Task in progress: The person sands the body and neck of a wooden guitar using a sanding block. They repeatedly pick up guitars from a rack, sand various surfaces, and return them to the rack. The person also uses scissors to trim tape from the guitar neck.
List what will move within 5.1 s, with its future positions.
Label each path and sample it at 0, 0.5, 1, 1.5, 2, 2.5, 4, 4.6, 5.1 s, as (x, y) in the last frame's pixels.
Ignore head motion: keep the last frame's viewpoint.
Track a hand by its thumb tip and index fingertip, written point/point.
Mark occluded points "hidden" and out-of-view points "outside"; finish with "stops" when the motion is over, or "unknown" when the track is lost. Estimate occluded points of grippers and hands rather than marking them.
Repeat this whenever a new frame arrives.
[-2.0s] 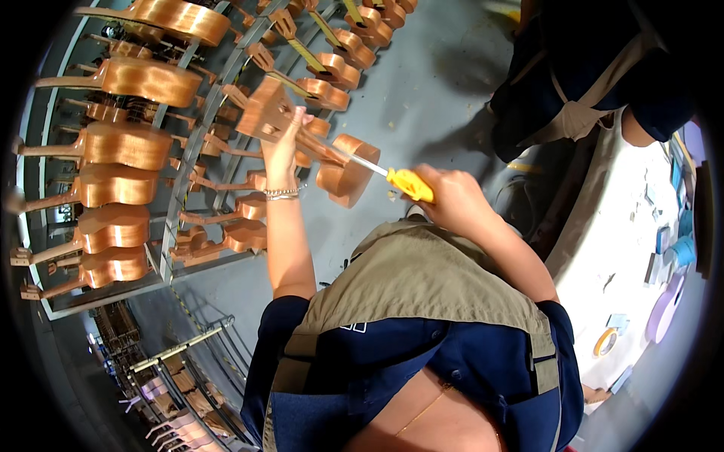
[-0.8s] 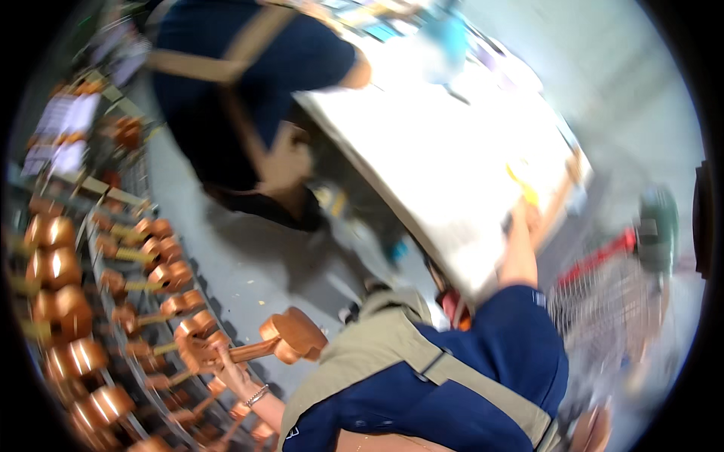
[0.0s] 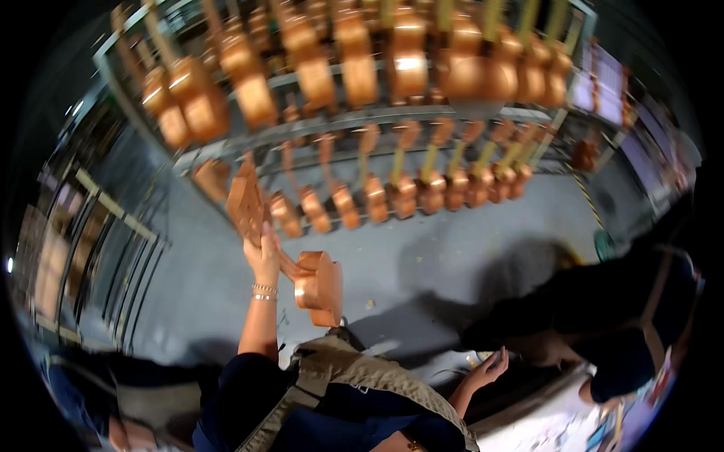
wooden ukulele with bare neck: (296, 271) (189, 251) (202, 247) (209, 239) (212, 229) (165, 175) hidden hidden hidden
wooden ukulele with yellow-taped fretboard: (195, 93) (195, 93) (195, 93) (195, 93) (195, 93) (136, 96) (407, 310) (450, 300) (470, 316)
left hand: (266, 225)/(265, 224) (161, 217)/(161, 217) (186, 216)/(186, 218) (196, 212)/(195, 210) (194, 216)/(192, 210) (137, 70)/(140, 61) (442, 240)/(447, 238) (505, 261)/(508, 256) (520, 317)/(534, 308)
right hand: (497, 355)/(504, 348) (432, 313)/(436, 307) (346, 283)/(344, 279) (343, 290)/(341, 288) (336, 290)/(336, 288) (348, 284)/(348, 278) (452, 412)/(450, 392) (464, 408)/(464, 388) (449, 406)/(464, 409)

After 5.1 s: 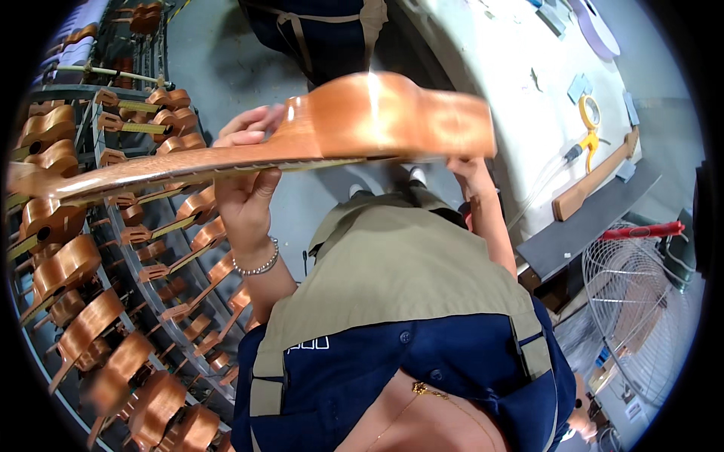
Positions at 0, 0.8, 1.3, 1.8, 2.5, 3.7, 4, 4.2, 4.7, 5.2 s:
wooden ukulele with yellow-taped fretboard: (317, 133) (442, 108) (455, 115) (409, 78) (426, 88) (353, 102) (389, 101) (418, 96) (448, 104) (442, 101)
light blue sanding block: (577, 89) (577, 89) (577, 89) (577, 89) hidden (582, 82) (560, 92) (548, 84) (540, 97) (532, 84)
left hand: (273, 163)/(255, 129) (562, 148)/(561, 119) (569, 166)/(571, 122) (552, 90)/(547, 10) (568, 133)/(563, 84) (343, 12)/(365, 17) outside/(414, 6) outside/(454, 8) (490, 12)/(491, 31) (480, 10)/(472, 25)
right hand: (443, 164)/(445, 135) (457, 183)/(463, 170) (463, 195)/(468, 184) (497, 200)/(506, 160) (483, 178)/(479, 158) (571, 84)/(571, 86) (559, 106)/(558, 100) (536, 114)/(548, 100) (524, 117)/(534, 103) (520, 102)/(528, 82)

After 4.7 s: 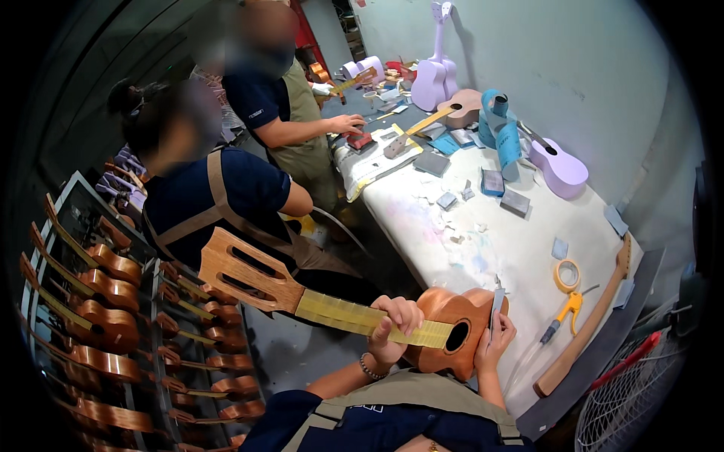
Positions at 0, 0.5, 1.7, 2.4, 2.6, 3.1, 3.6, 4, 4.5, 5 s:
wooden ukulele with yellow-taped fretboard: (433, 332) (431, 327) (452, 319) (455, 298) (468, 277) (488, 278) (490, 281) (484, 290) (470, 287) (457, 303)
light blue sanding block: (497, 310) (488, 301) (528, 266) (520, 302) (524, 307) (526, 271) (535, 297) (532, 317) (534, 310) (512, 290)
left hand: (384, 320)/(397, 322) (382, 316)/(388, 318) (391, 309)/(393, 312) (378, 220)/(404, 236) (434, 182)/(455, 201) (485, 167)/(493, 198) (485, 170)/(494, 201) (470, 180)/(483, 210) (403, 213)/(416, 230) (388, 281)/(387, 286)
right hand: (488, 330)/(496, 314) (480, 321)/(488, 298) (476, 311)/(481, 288) (477, 323)/(493, 299) (478, 323)/(496, 300) (482, 293)/(501, 259) (487, 311)/(502, 282) (479, 325)/(496, 297) (490, 311)/(512, 289) (468, 302)/(477, 277)

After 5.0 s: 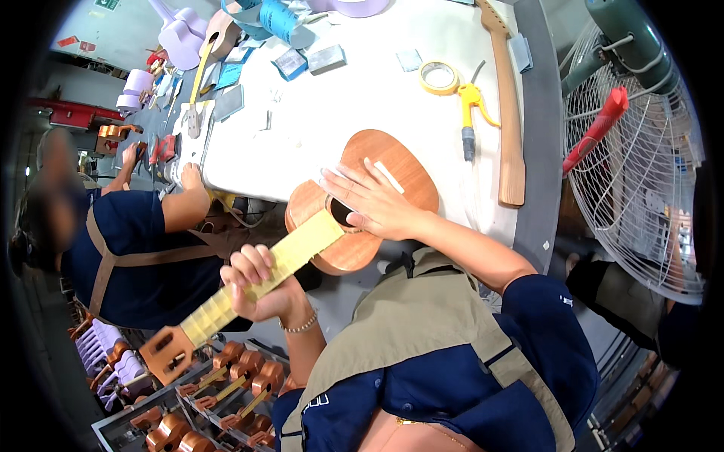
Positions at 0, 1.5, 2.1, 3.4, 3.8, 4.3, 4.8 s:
wooden ukulele with yellow-taped fretboard: (322, 228) (325, 244) (325, 235) (322, 240) (319, 239) (318, 178) (325, 171)
light blue sanding block: (339, 188) (363, 216) (392, 212) (358, 225) (360, 240) (369, 208) (374, 206)
left hand: (235, 287)/(245, 285) (257, 306)/(261, 307) (245, 294)/(255, 296) (247, 294)/(258, 296) (243, 290)/(256, 291) (220, 172)/(233, 174) (226, 158)/(240, 164)
right hand: (351, 197)/(337, 167) (384, 243)/(362, 212) (399, 260)/(386, 215) (373, 281)/(363, 220) (369, 284)/(352, 231) (389, 227)/(354, 212) (393, 220)/(355, 214)

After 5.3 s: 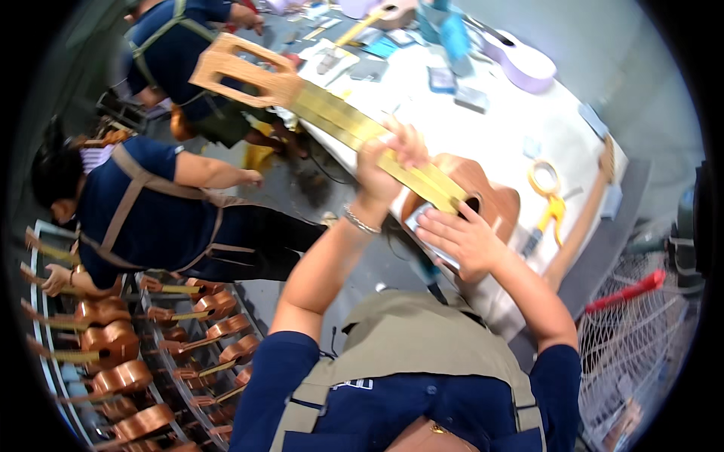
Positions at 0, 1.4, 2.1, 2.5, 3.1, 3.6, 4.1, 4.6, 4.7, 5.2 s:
wooden ukulele with yellow-taped fretboard: (439, 189) (428, 251) (396, 230) (361, 217) (348, 252) (338, 261) (334, 263) (341, 252) (339, 247) (362, 261)
light blue sanding block: (432, 233) (453, 243) (478, 242) (472, 233) (464, 219) (456, 208) (425, 218) (384, 227) (377, 231) (456, 235)
left hand: (385, 136)/(391, 147) (385, 187)/(426, 177) (263, 214)/(328, 205) (368, 203)/(377, 201) (329, 212)/(329, 223) (279, 251)/(291, 255) (296, 264)/(307, 265) (317, 252)/(327, 241) (318, 247)/(332, 236) (323, 255)/(334, 253)
right hand: (440, 258)/(420, 231) (463, 248)/(460, 205) (463, 252)/(493, 212) (453, 245)/(484, 195) (491, 214)/(501, 186) (450, 235)/(464, 196) (408, 258)/(419, 211) (380, 269)/(385, 227) (369, 275)/(374, 228) (460, 242)/(460, 222)

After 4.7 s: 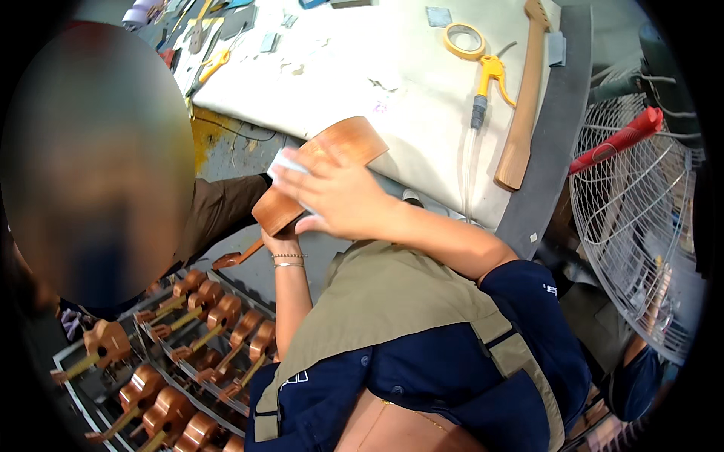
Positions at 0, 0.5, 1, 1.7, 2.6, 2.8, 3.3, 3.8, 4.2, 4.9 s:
wooden ukulele with yellow-taped fretboard: (283, 201) (313, 203) (276, 184) (327, 105) (300, 143) (282, 160) (277, 203) (289, 186) stops
light blue sanding block: (290, 174) (385, 137) (404, 104) (361, 102) (347, 146) (309, 161) (406, 112) (327, 134) (262, 184) (335, 115)
left hand: (262, 212)/(271, 194) (273, 216)/(283, 208) (212, 188)/(209, 192) (304, 62)/(281, 55) (265, 124)/(260, 133) (251, 145)/(242, 153) (221, 221)/(226, 225) (247, 207)/(243, 194) (254, 212)/(250, 197) (255, 211)/(253, 198)
right hand: (305, 222)/(284, 172) (390, 144)/(387, 121) (414, 117)/(395, 91) (334, 192)/(352, 98) (324, 179)/(325, 94) (298, 192)/(292, 105) (412, 106)/(379, 105) (329, 177)/(318, 133) (286, 206)/(255, 162) (332, 121)/(329, 89)

